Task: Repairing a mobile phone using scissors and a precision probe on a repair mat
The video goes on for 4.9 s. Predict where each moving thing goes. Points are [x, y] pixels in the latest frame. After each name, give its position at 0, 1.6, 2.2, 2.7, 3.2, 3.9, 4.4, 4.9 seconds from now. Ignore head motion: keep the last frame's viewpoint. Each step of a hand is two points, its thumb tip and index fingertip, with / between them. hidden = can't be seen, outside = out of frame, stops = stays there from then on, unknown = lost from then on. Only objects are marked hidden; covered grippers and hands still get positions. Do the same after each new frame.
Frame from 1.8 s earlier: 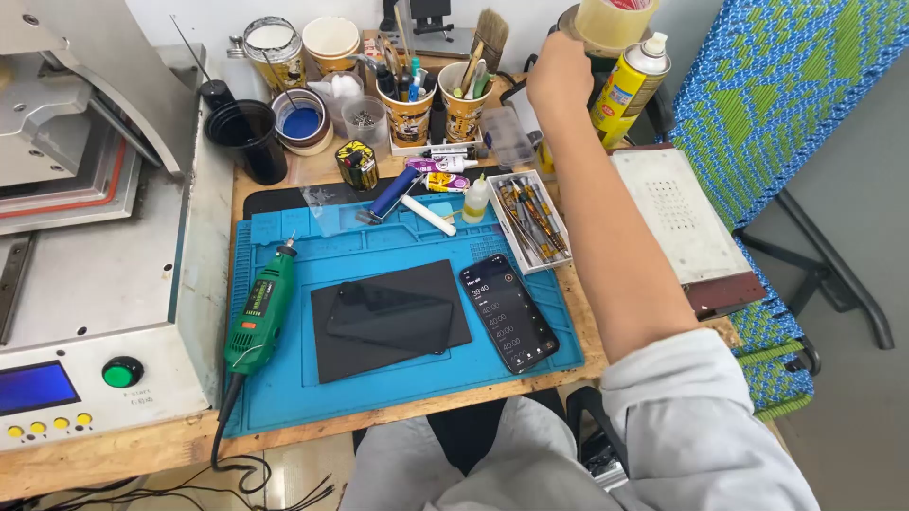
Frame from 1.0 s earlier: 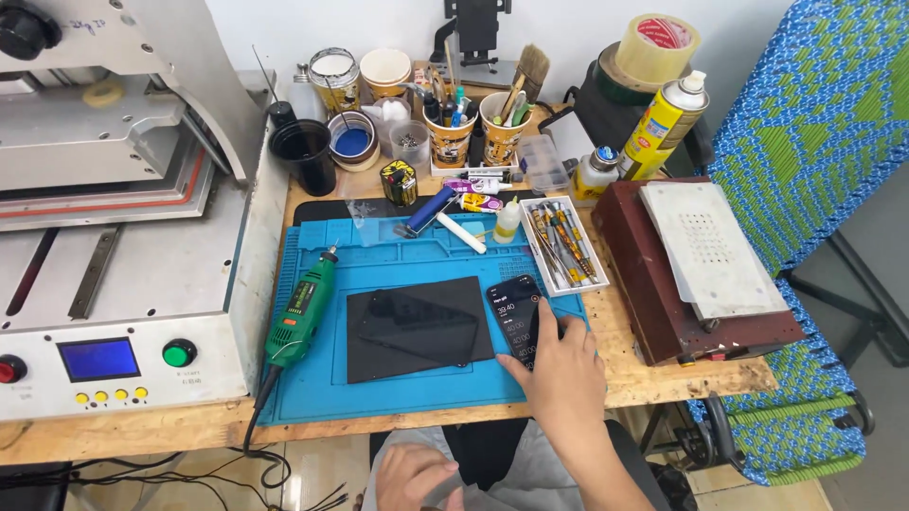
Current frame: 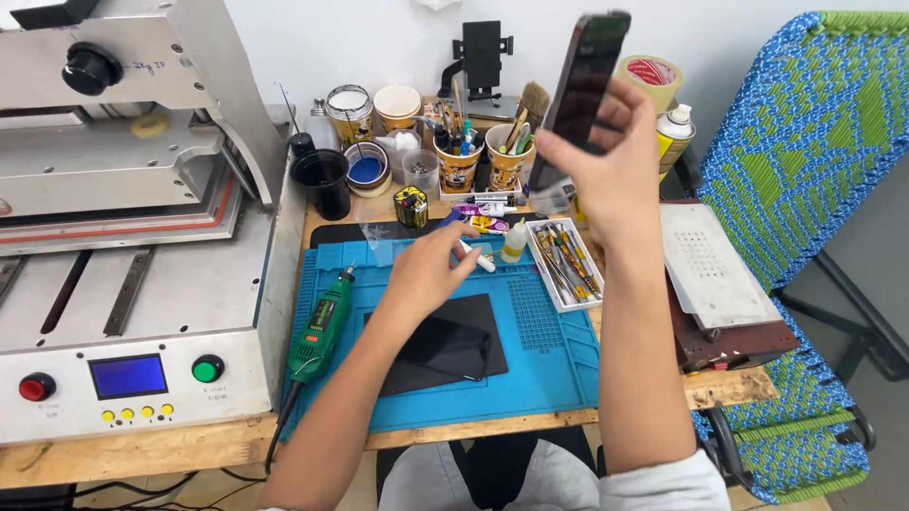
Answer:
black smartphone: [579, 99] [487, 40] [479, 66] stops
left hand: [477, 254]/[477, 239] [486, 281]/[483, 271] [566, 365]/[569, 373] [585, 472]/[579, 491] outside [469, 379]/[485, 307] [491, 267]/[489, 256] [488, 269]/[490, 264]
right hand: [538, 139]/[599, 88] [462, 63]/[507, 20] [691, 208]/[652, 222] [727, 342]/[726, 371] [499, 327]/[485, 326] [578, 370]/[574, 353] [506, 283]/[511, 278] [504, 270]/[503, 269]

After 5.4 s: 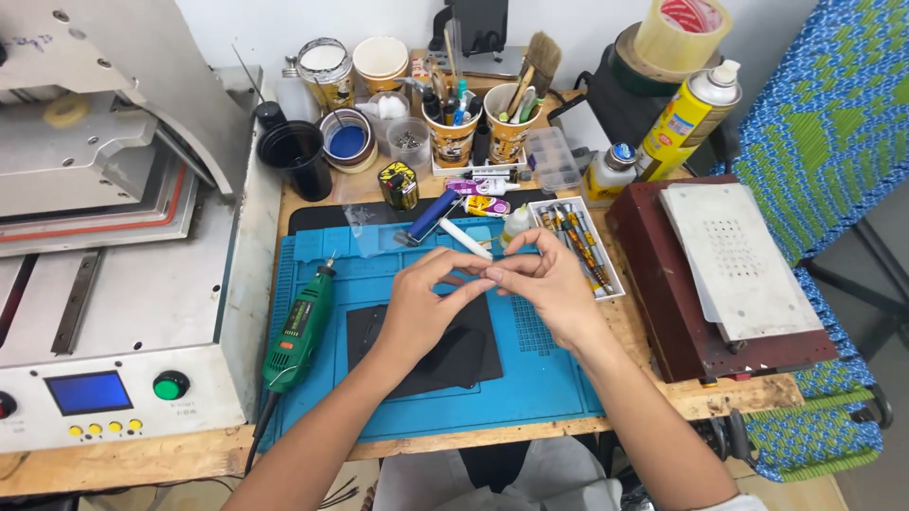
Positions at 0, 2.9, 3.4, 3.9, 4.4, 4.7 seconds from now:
scissors with gold and black handles: hidden hidden hidden hidden [478, 237] [450, 302]
tiny thin strip: [490, 273] hidden hidden hidden [434, 225] [392, 230]

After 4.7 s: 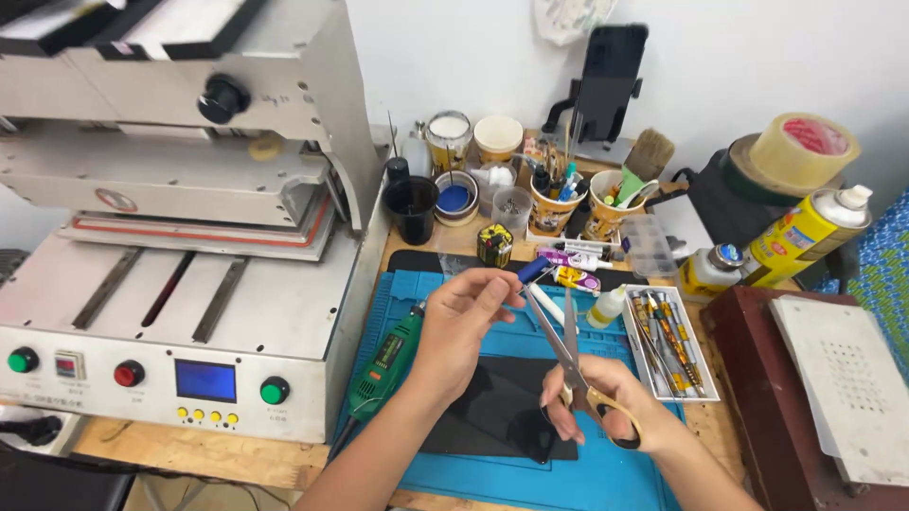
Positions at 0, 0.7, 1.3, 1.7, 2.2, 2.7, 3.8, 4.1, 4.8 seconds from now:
scissors with gold and black handles: [572, 369] [560, 391] [556, 393] [557, 393] [558, 392] [561, 388] [607, 334] [660, 355] [673, 328]
tiny thin strip: [521, 290] [511, 315] [507, 320] [508, 322] [509, 322] [513, 319] [582, 376] [603, 394] hidden
left hand: [503, 282]/[517, 285] [500, 307]/[516, 312] [502, 318]/[519, 326] [505, 319]/[519, 326] [507, 317]/[517, 324] [508, 312]/[518, 317] [536, 340]/[529, 336] [598, 399]/[597, 382] [598, 378]/[596, 361]
right hand: [615, 418]/[548, 400] [575, 442]/[529, 404] [562, 446]/[526, 396] [554, 445]/[527, 390] [550, 441]/[528, 389] [551, 433]/[531, 385] [594, 365]/[574, 341] [631, 401]/[609, 359] [634, 353]/[623, 333]

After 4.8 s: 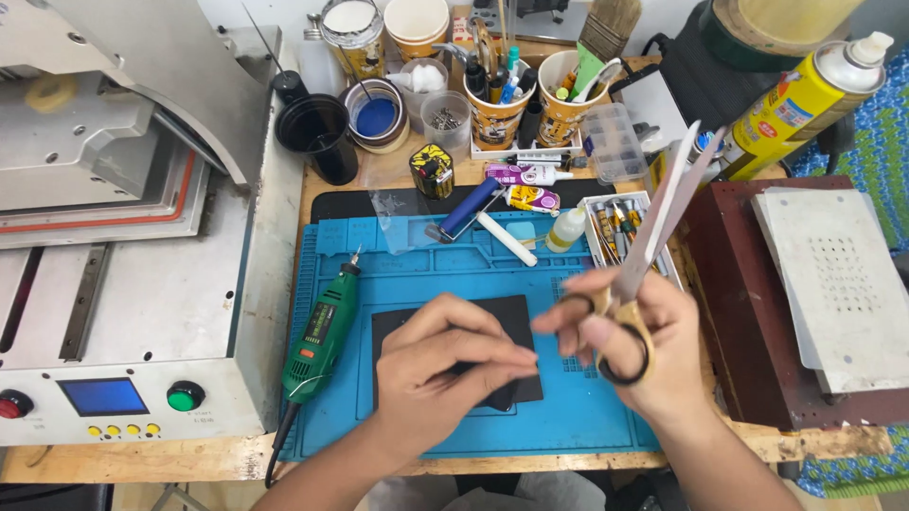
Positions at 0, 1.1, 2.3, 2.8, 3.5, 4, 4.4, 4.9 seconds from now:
scissors with gold and black handles: [631, 281] [584, 256] [538, 365] [524, 457] [523, 454] [524, 452] [522, 442] [525, 433]
left hand: [534, 368]/[528, 351] [470, 287]/[472, 284] [393, 306]/[408, 316] [404, 428]/[401, 406] [404, 428]/[400, 406] [415, 429]/[411, 408] [420, 440]/[410, 414] [423, 437]/[413, 416]
right hand: [580, 323]/[569, 291] [540, 267]/[540, 249] [565, 436]/[498, 392] outside/[508, 488] outside/[494, 474] outside/[490, 469] outside/[485, 452] [535, 501]/[488, 440]

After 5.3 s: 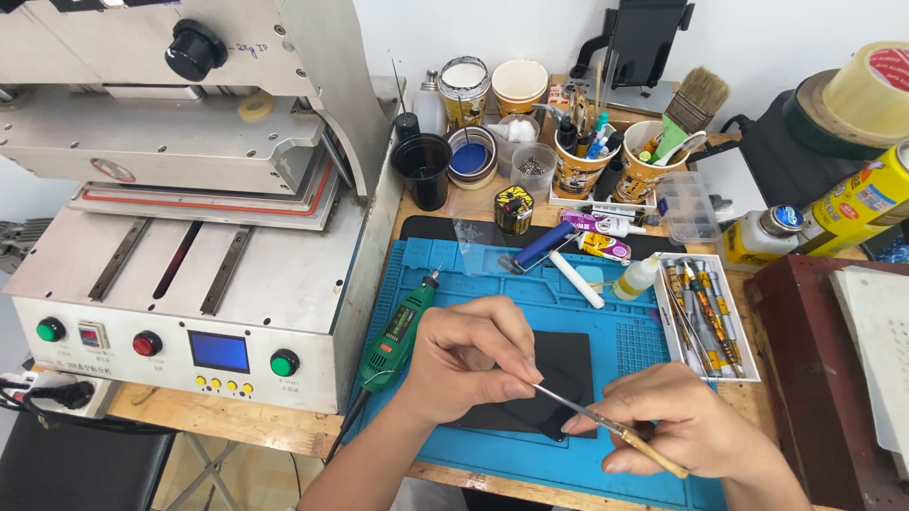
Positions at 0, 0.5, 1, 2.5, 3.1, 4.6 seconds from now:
scissors with gold and black handles: [605, 424] [606, 405] [589, 363] [684, 353] [685, 354] [669, 326]
tiny thin strip: [535, 385] [535, 349] [526, 292] [604, 389] [606, 393] hidden
left hand: [533, 393]/[528, 374] [533, 346]/[527, 338] [532, 278]/[529, 273] [600, 400]/[597, 374] [601, 403]/[599, 380] [591, 364]/[586, 340]
right hand: [609, 474]/[571, 425] [602, 449]/[570, 407] [584, 403]/[576, 382] [682, 401]/[633, 358] [685, 402]/[632, 358] [640, 370]/[623, 318]

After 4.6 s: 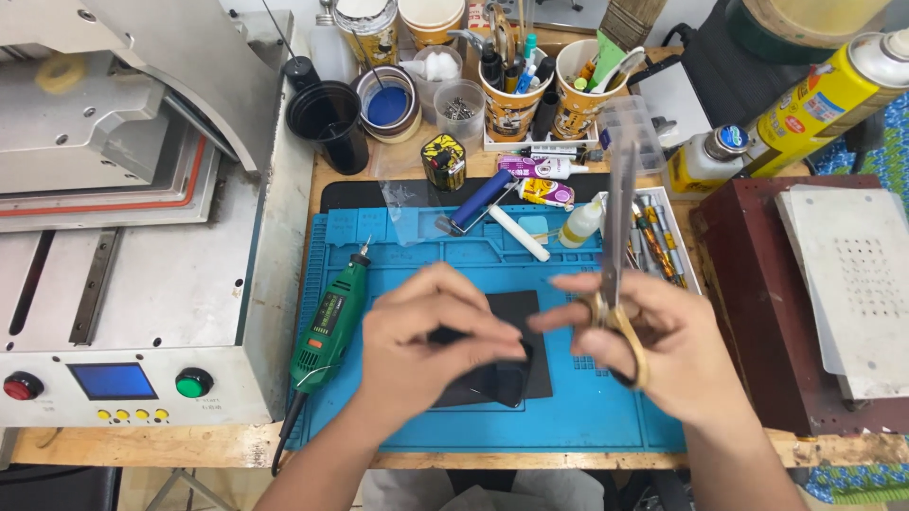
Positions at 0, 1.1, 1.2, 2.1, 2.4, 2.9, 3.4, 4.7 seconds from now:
scissors with gold and black handles: [612, 284] [554, 310] stops
metal tweezers with orange end: hidden hidden hidden hidden hidden [789, 217] [671, 367] [693, 416]
left hand: [522, 353]/[513, 327] [460, 271]/[458, 277] [463, 263]/[459, 273] [500, 285]/[498, 281] [494, 271]/[499, 282] [519, 308]/[508, 301] [539, 414]/[528, 395] [528, 432]/[515, 402]
right hand: [579, 348]/[559, 286] [565, 344]/[554, 301] [568, 350]/[558, 305] [628, 283]/[631, 260] [626, 293]/[633, 267] [754, 218]/[763, 201] [652, 391]/[645, 356] [657, 438]/[620, 411]

